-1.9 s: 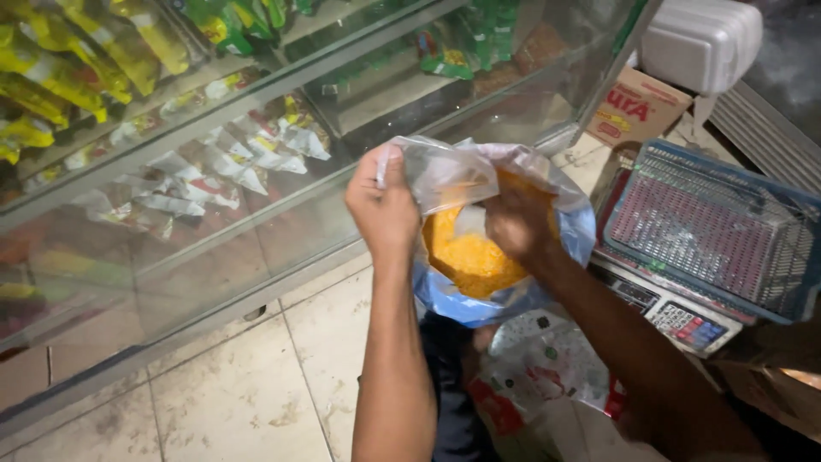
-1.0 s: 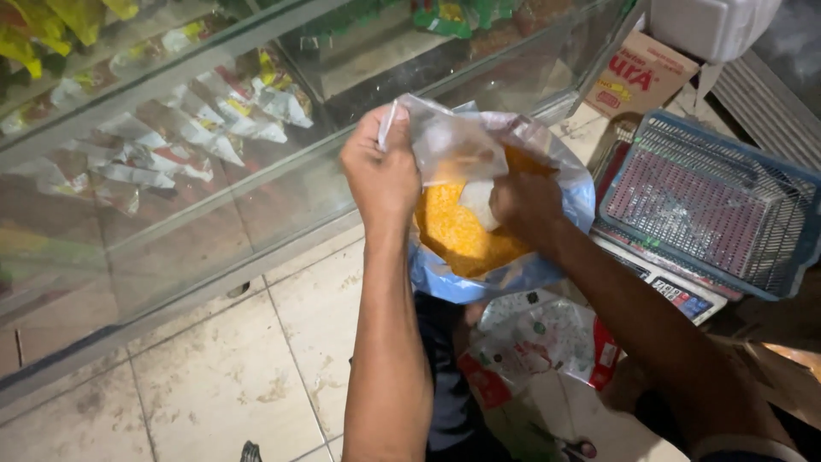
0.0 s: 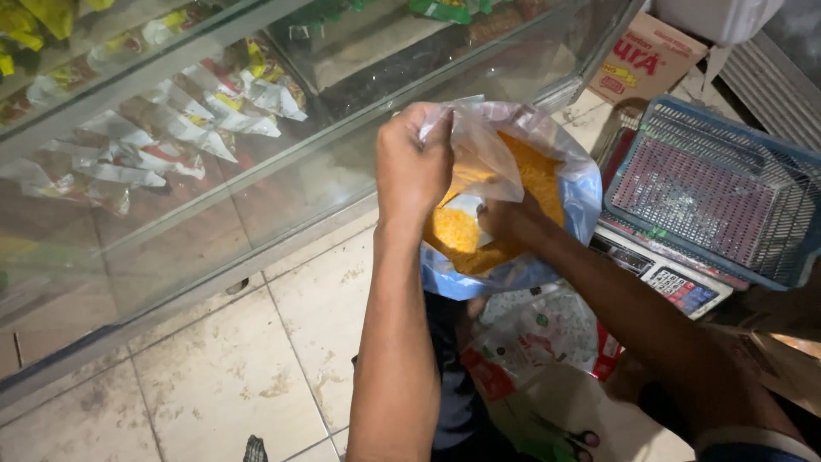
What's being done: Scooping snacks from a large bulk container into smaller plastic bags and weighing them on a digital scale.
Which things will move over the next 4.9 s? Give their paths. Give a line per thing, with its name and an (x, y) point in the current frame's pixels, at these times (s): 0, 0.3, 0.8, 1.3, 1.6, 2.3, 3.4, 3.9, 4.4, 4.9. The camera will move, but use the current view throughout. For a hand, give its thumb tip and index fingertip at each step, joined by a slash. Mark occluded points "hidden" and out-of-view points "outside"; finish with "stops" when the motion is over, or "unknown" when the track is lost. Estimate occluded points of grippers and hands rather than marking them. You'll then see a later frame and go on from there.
small clear plastic bag: (480, 157) (467, 149) (474, 210) (494, 206) (490, 184) (462, 129) (482, 136) (488, 150) (487, 179) (469, 136)
metal scoop: (462, 221) (470, 217) (537, 185) (556, 164) (508, 150) hidden (479, 213) (550, 187) (500, 130) (562, 124)
left hand: (445, 117)/(455, 124) (434, 115)/(446, 118) (459, 165)/(471, 165) (478, 164)/(472, 160) (475, 148)/(478, 146) (416, 102)/(430, 99) (438, 109)/(454, 115) (446, 122)/(454, 130) (460, 120)/(476, 129) (422, 99)/(434, 99)
right hand: (473, 205)/(486, 199) (502, 208)/(509, 190) (582, 183)/(585, 189) (600, 159)/(608, 165) (537, 138)/(538, 129) (515, 174)/(524, 145) (506, 192)/(512, 182) (589, 176)/(601, 191) (534, 122)/(541, 117) (625, 112)/(644, 112)

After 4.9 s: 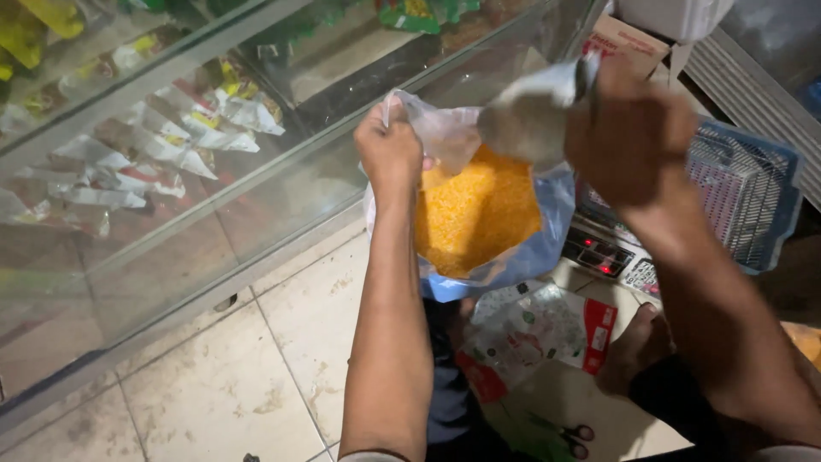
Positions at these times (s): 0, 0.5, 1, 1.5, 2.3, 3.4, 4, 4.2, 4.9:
small clear plastic bag: (443, 135) (459, 139) (460, 146) (457, 140) (463, 158) (451, 130) (450, 132) (449, 138) (469, 169)
metal scoop: (529, 118) (470, 196) (451, 228) (476, 208) (532, 136) (463, 184) (448, 212) (457, 213) (558, 165)
left hand: (394, 103)/(406, 101) (410, 107)/(424, 110) (419, 105)/(432, 104) (416, 106)/(421, 92) (429, 137)/(441, 136) (402, 97)/(418, 92) (402, 92)/(420, 93) (402, 93)/(422, 98) (436, 134)/(448, 138)
right hand: (585, 103)/(603, 102) (484, 188)/(490, 187) (474, 223)/(478, 222) (518, 199)/(519, 194) (584, 129)/(582, 138) (481, 169)/(474, 157) (466, 201)/(471, 195) (481, 202)/(492, 199) (608, 160)/(600, 146)

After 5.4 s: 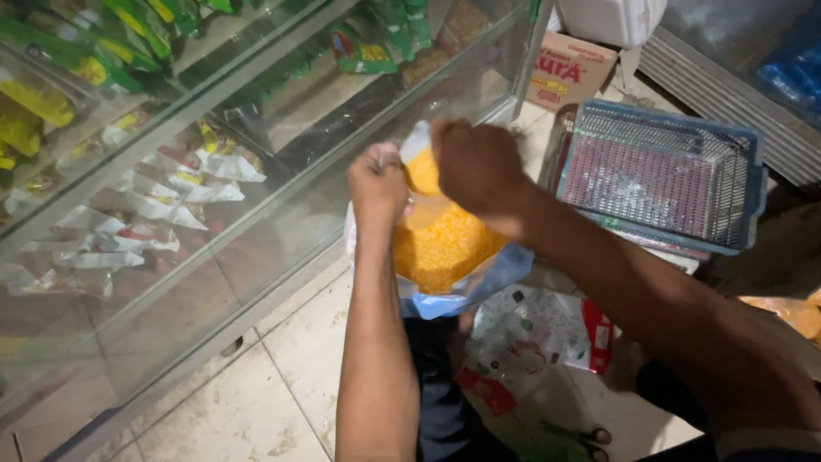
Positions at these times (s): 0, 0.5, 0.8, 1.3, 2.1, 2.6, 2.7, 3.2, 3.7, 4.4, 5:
small clear plastic bag: (426, 205) (411, 166) (416, 170) (413, 169) (415, 176) (422, 199) (425, 204) (409, 170) (420, 168) (413, 168) (411, 173)
metal scoop: (422, 159) (504, 150) (459, 207) (437, 245) (475, 216) (463, 143) (447, 142) (467, 139) (451, 209) (438, 244) (476, 218)
left hand: (387, 150)/(403, 156) (357, 138)/(369, 134) (359, 139)/(373, 135) (358, 138)/(372, 133) (360, 144)/(376, 144) (380, 147)/(395, 153) (383, 147)/(399, 149) (358, 146)/(375, 145) (359, 138)/(374, 135) (348, 135)/(365, 130) (356, 145)/(372, 142)
right hand: (450, 154)/(455, 145) (544, 136)/(547, 137) (471, 205)/(475, 191) (456, 235)/(464, 231) (509, 202)/(520, 210) (506, 130)/(514, 136) (493, 129)/(505, 134) (493, 131)/(500, 136) (467, 201)/(473, 192) (458, 234)/(469, 231) (515, 208)/(528, 209)

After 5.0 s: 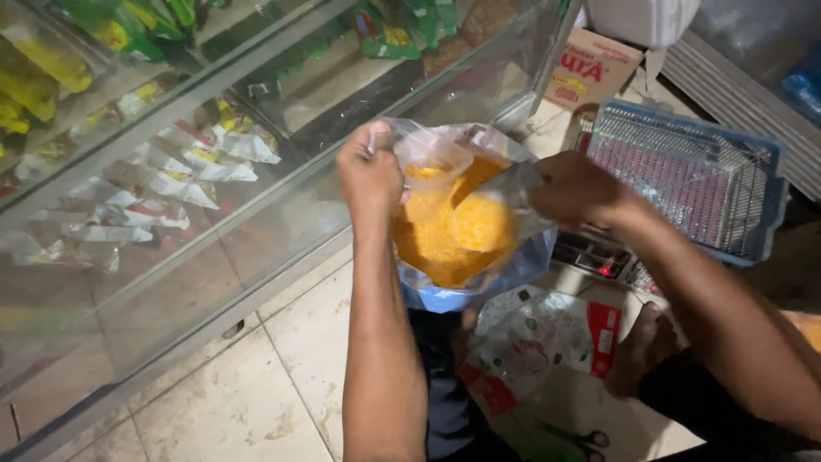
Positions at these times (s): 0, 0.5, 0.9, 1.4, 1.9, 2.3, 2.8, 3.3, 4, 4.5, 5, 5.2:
small clear plastic bag: (431, 162) (445, 193) (419, 194) (442, 163) (443, 160) (443, 164) (438, 171) (440, 191) (433, 167) (431, 173) (436, 170) (445, 169)
metal scoop: (493, 213) (479, 132) (421, 139) (472, 202) (455, 228) (449, 239) (479, 218) (493, 135) (521, 153) (495, 228) stops
left hand: (378, 129)/(394, 128) (410, 129)/(427, 136) (369, 130)/(388, 130) (389, 125)/(404, 122) (394, 119)/(410, 115) (391, 124)/(410, 122) (389, 133)/(408, 132) (408, 133)/(424, 135) (382, 132)/(401, 131) (394, 124)/(407, 124) (382, 145)/(388, 157) (389, 140)/(391, 154)
right hand: (534, 205)/(547, 207) (528, 123)/(533, 128) (456, 145)/(462, 135) (486, 200)/(490, 192) (475, 218)/(483, 212) (473, 229)/(485, 227) (517, 211)/(520, 208) (540, 131)/(540, 129) (565, 126)/(588, 130) (473, 166)/(467, 157) (456, 125)/(454, 130) (471, 125)/(474, 134)

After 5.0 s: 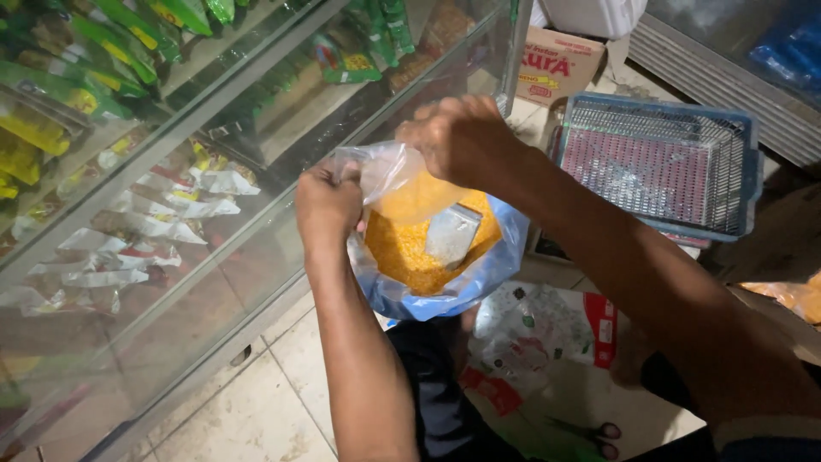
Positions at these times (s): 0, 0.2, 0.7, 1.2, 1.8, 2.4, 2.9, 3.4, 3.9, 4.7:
small clear plastic bag: (404, 184) (411, 182) (423, 179) (420, 176) (451, 134) (385, 137) (395, 144) (395, 160) (376, 141) (403, 152)
left hand: (347, 168)/(357, 178) (352, 162)/(358, 175) (389, 135)/(400, 154) (358, 131)/(373, 137) (379, 189)/(412, 196) (353, 161)/(377, 133) (368, 163)/(368, 151) (381, 201)/(401, 178) (369, 199)/(407, 170) (355, 175)/(385, 150)
right hand: (414, 138)/(415, 143) (429, 136)/(435, 143) (452, 179)/(437, 163) (461, 151)/(479, 156) (475, 108)/(454, 100) (465, 138)/(441, 144) (441, 130)/(422, 137) (404, 128)/(389, 137) (398, 125)/(382, 130) (453, 154)/(437, 163)

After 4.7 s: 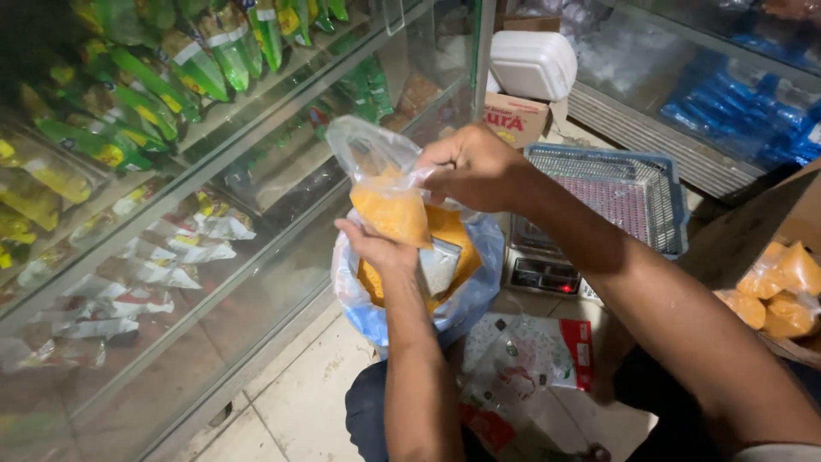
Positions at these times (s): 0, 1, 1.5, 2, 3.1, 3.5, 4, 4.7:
small clear plastic bag: (385, 190) (611, 202) (591, 222) (588, 224) (579, 224) (586, 233) (595, 230) (594, 230)
left hand: (342, 214)/(367, 194) (592, 186)/(564, 171) (568, 210)/(565, 205) (570, 216)/(568, 220) (564, 201)/(560, 205) (575, 222)/(563, 225) (608, 234)/(602, 217) (588, 229)/(582, 221)
right hand: (426, 182)/(415, 190) (646, 194)/(629, 186) (631, 228)/(629, 225) (613, 231)/(616, 221) (584, 224)/(595, 216) (610, 239)/(616, 225) (614, 227)/(615, 227) (620, 233)/(625, 225)

